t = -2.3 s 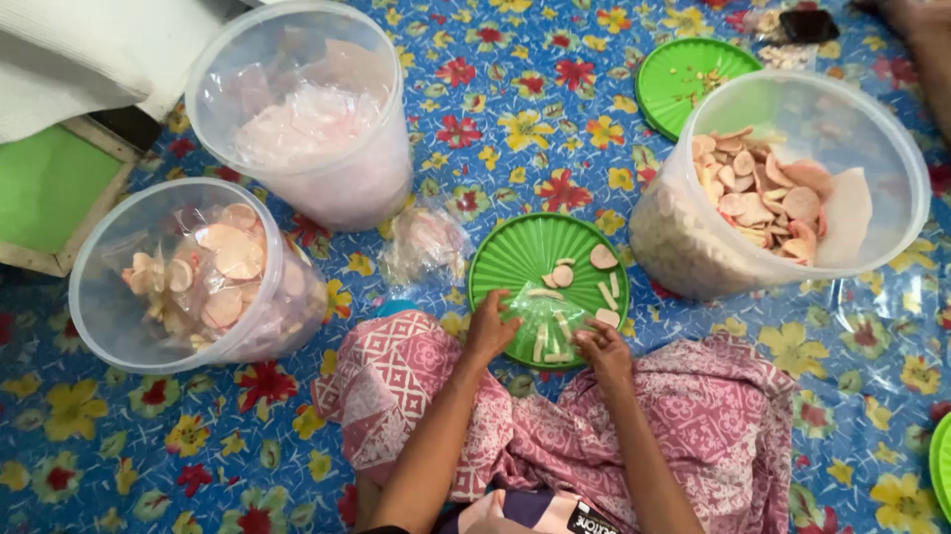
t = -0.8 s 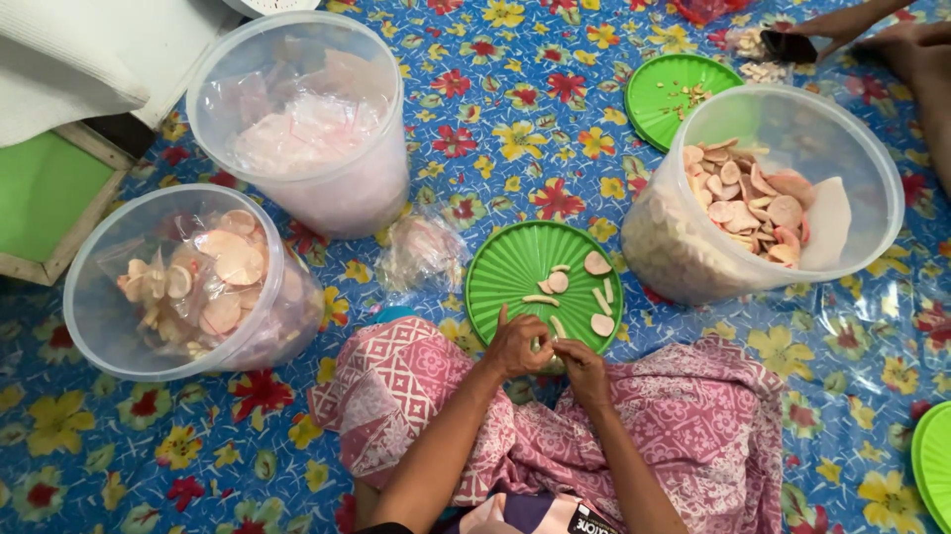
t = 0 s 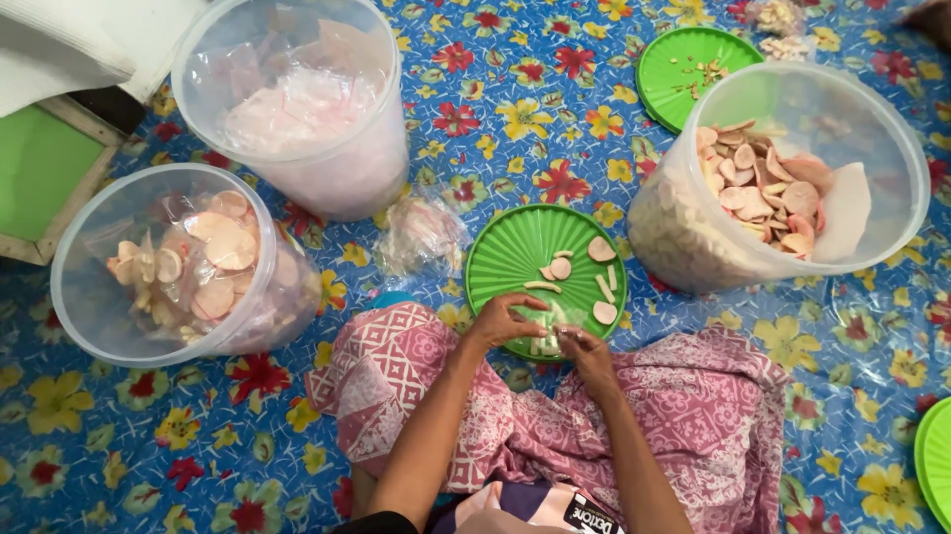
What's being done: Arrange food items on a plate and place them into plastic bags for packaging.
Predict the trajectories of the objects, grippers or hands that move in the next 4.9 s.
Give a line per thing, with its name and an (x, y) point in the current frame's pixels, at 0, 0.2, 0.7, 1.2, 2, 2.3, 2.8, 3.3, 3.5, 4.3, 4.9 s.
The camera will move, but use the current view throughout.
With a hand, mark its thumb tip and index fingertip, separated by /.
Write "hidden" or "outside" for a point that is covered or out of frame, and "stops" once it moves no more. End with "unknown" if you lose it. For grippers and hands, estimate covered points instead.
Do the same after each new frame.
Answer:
small clear plastic bag: (548, 329) (550, 333) (548, 334) (540, 306) (533, 292) (535, 292) (545, 316) (548, 326) (548, 330) (550, 328) (543, 315)
round pink cracker: (560, 267) (560, 267) (560, 267) (560, 267) (558, 272) (572, 274) (567, 327) (569, 327) (559, 331) (547, 323) (532, 314)
left hand: (547, 334)/(546, 302) (550, 343)/(551, 313) (542, 333)/(544, 319) (527, 302)/(526, 292) (521, 296)/(522, 287) (520, 297)/(521, 289) (532, 316)/(534, 307) (535, 327)/(538, 319) (545, 335)/(547, 323) (543, 323)/(547, 306) (531, 312)/(536, 297)
right hand: (558, 333)/(558, 321) (552, 335)/(552, 326) (553, 331)/(549, 320) (572, 318)/(571, 307) (557, 286)/(559, 265) (580, 277)/(573, 267) (575, 332)/(579, 319) (577, 333)/(581, 321) (569, 336)/(572, 324) (563, 331)/(571, 326) (610, 317)/(612, 305)

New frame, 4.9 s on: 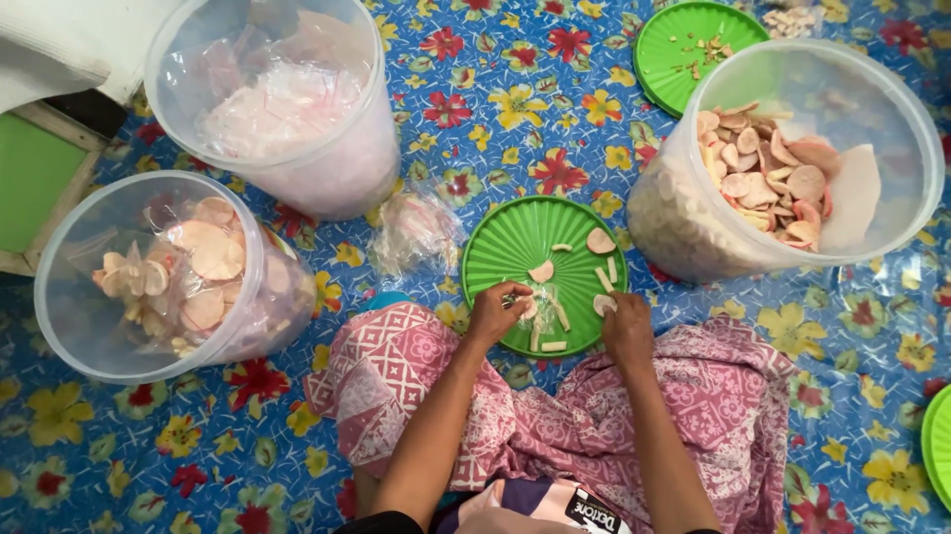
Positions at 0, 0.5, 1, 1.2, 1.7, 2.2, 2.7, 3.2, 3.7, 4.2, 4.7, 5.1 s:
small clear plastic bag: (539, 307) (537, 308) (541, 312) (541, 312) (545, 313) (550, 314) (549, 316) (539, 304) (531, 287) (533, 293) (538, 310) (541, 313)
round pink cracker: (603, 304) (597, 313) (569, 315) (566, 315) (561, 318) (551, 314) (542, 317) (529, 306) (523, 293) (526, 296) (531, 310) (531, 314)
round pink cracker: (600, 240) (600, 240) (600, 240) (600, 240) (600, 240) (600, 240) (600, 240) (600, 240) (598, 241) (581, 293) (571, 310) (567, 310)
left hand: (527, 304)/(532, 289) (527, 305)/(530, 290) (531, 309)/(535, 295) (532, 310)/(535, 296) (538, 310)/(541, 296) (541, 319)/(545, 293) (543, 324)/(549, 298) (531, 308)/(537, 284) (523, 290)/(522, 269) (527, 295)/(526, 274) (534, 311)/(538, 290) (536, 315)/(539, 294)
right hand: (608, 307)/(610, 294) (597, 319)/(607, 308) (575, 317)/(580, 312) (573, 317)/(578, 311) (570, 315)/(574, 310) (572, 310)/(567, 306) (568, 318)/(571, 315) (579, 305)/(584, 301) (602, 258)/(608, 241) (580, 303)/(585, 300) (580, 318)/(594, 305) (575, 318)/(589, 305)

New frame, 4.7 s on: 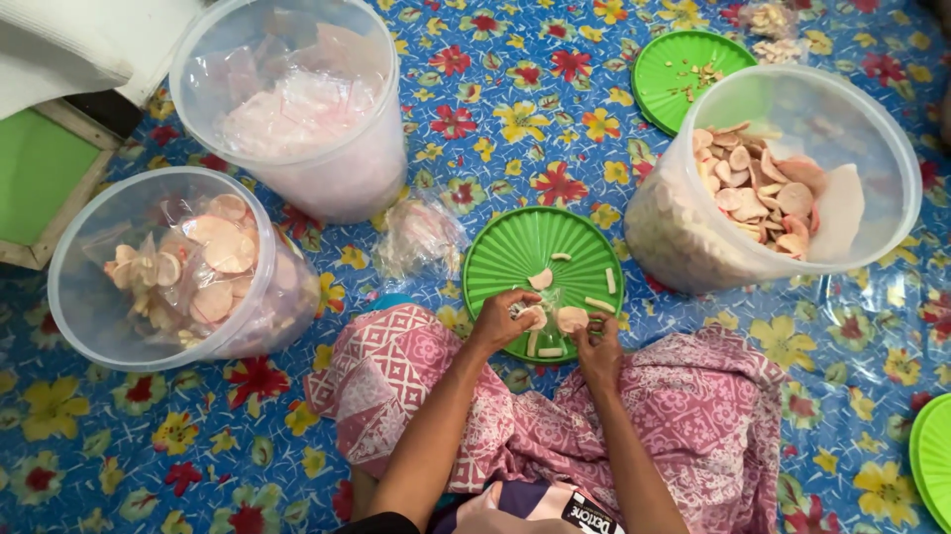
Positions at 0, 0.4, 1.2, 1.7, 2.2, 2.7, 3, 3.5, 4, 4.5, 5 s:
small clear plastic bag: (541, 316) (544, 318) (545, 317) (545, 321) (536, 345) (535, 340) (535, 348) (538, 344) (540, 331) (489, 271) (197, 252)
round pink cracker: (572, 319) (568, 319) (561, 315) (548, 312) hidden hidden hidden hidden hidden hidden hidden
left hand: (537, 317)/(541, 297) (539, 321)/(542, 300) (540, 319)/(546, 291) (545, 323)/(545, 285) (547, 328)/(546, 314) (546, 320)/(546, 315) (551, 329)/(549, 324) (546, 318)/(535, 318) (536, 306)/(530, 309) (462, 277)/(461, 276) (338, 260)/(325, 256)
right hand: (580, 326)/(595, 314) (576, 326)/(589, 314) (569, 321)/(581, 309) (557, 327)/(571, 310) (547, 343)/(561, 305) (547, 337)/(546, 327) (544, 336)/(546, 335) (551, 328)/(555, 332) (582, 313)/(567, 324) (573, 323)/(569, 321) (569, 323)/(566, 319)

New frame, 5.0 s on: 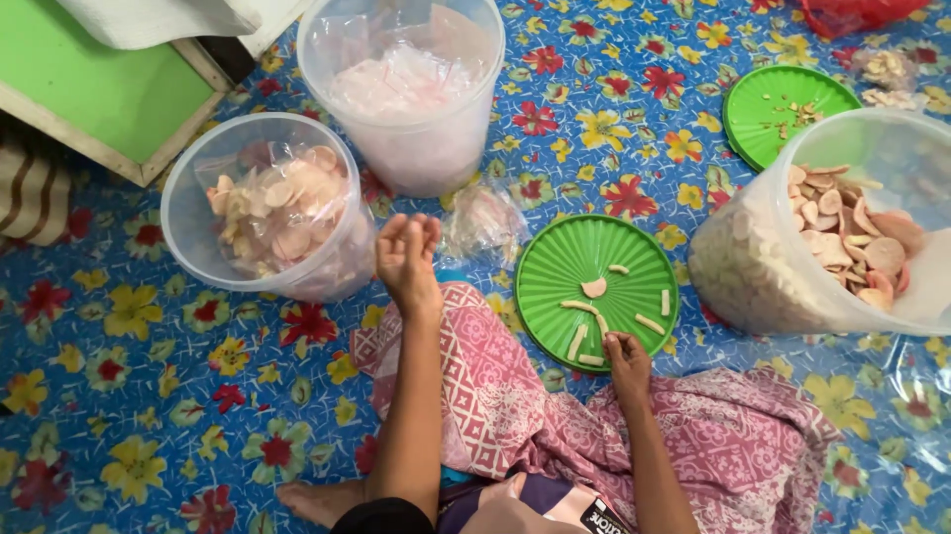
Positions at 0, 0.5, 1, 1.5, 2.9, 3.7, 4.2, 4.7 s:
small clear plastic bag: hidden hidden hidden (482, 234) (481, 222) (589, 343) (600, 339) (599, 331)
left hand: (413, 224)/(401, 218) (471, 227)/(468, 218) (467, 220)/(468, 222) (473, 228)/(468, 231) (477, 217)/(458, 198) (589, 356)/(584, 318) (583, 335)/(588, 311) (581, 325)/(581, 325)
right hand: (611, 336)/(608, 332) (609, 336)/(607, 332) (610, 336)/(608, 332) (609, 338)/(608, 334) (608, 334)/(606, 330) (609, 342)/(613, 334) (630, 337)/(627, 334) (627, 334)/(625, 332)

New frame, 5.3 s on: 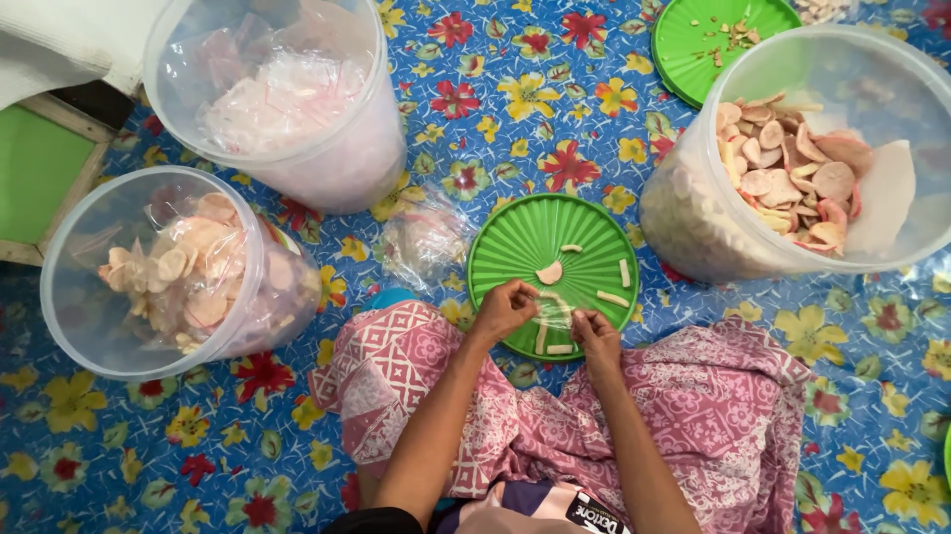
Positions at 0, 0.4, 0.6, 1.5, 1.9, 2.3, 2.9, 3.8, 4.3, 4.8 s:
small clear plastic bag: (554, 311) (549, 316) (544, 319) (555, 335) (559, 331) (552, 332) (557, 326) (532, 295) (540, 304) (546, 326)
pale stick cracker: (566, 311) (566, 311) (566, 311) (566, 311) (566, 311) (566, 311) (565, 313) (563, 316) (559, 313) (551, 324)
left hand: (535, 310)/(537, 297) (534, 303)/(533, 298) (528, 299)/(522, 289) (558, 330)/(551, 327) (555, 329)/(546, 325) (554, 321)/(548, 318) (553, 335)/(554, 304) (525, 298)/(521, 288) (530, 309)/(530, 300) (542, 326)/(542, 312)
right hand: (578, 313)/(575, 313) (573, 320)/(571, 318) (569, 324)/(567, 319) (552, 330)/(559, 328) (565, 325)/(574, 322) (554, 329)/(553, 323) (556, 332)/(562, 321) (568, 328)/(576, 313) (562, 329)/(567, 313) (556, 334)/(560, 317)

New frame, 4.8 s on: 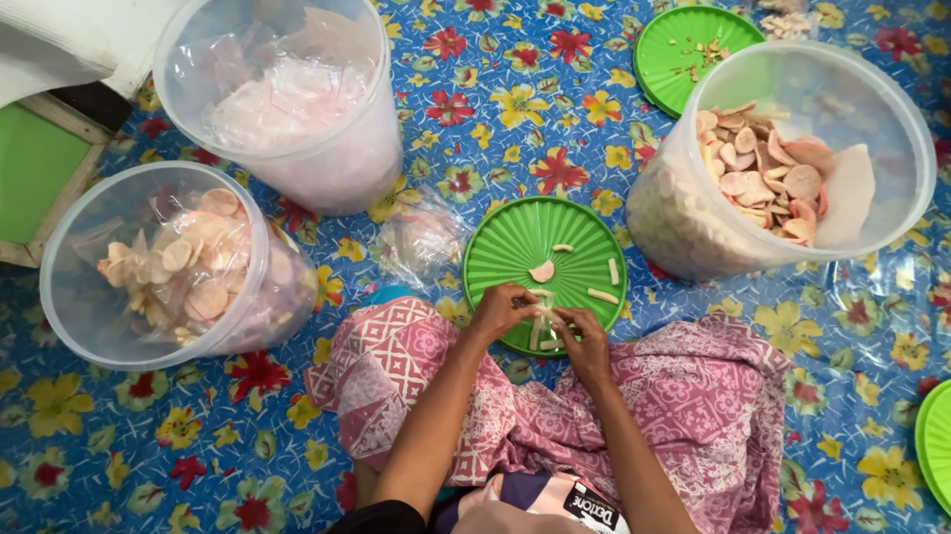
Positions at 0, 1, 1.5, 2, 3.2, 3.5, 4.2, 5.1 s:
small clear plastic bag: (542, 314) (550, 321) (539, 300) (543, 298) (549, 315) (553, 318) (551, 309) (513, 269)
pale stick cracker: (547, 313) (540, 316) (530, 304) (531, 302) hidden hidden hidden hidden
pale stick cracker: (602, 295) (602, 295) (599, 294) (573, 303) (556, 312) (548, 314) (534, 301) (492, 270)
left hand: (539, 315)/(538, 302) (547, 316)/(551, 305) (534, 298)/(536, 287) (533, 296)/(536, 285) (543, 318)/(545, 296) (546, 319)/(549, 300) (549, 311)/(552, 293) (509, 267)/(506, 256)
right hand: (552, 323)/(556, 305) (565, 318)/(576, 299) (602, 304)/(603, 285) (577, 313)/(582, 299) (568, 318)/(579, 303) (565, 317)/(574, 302) (561, 316)/(575, 292) (536, 302)/(537, 294)

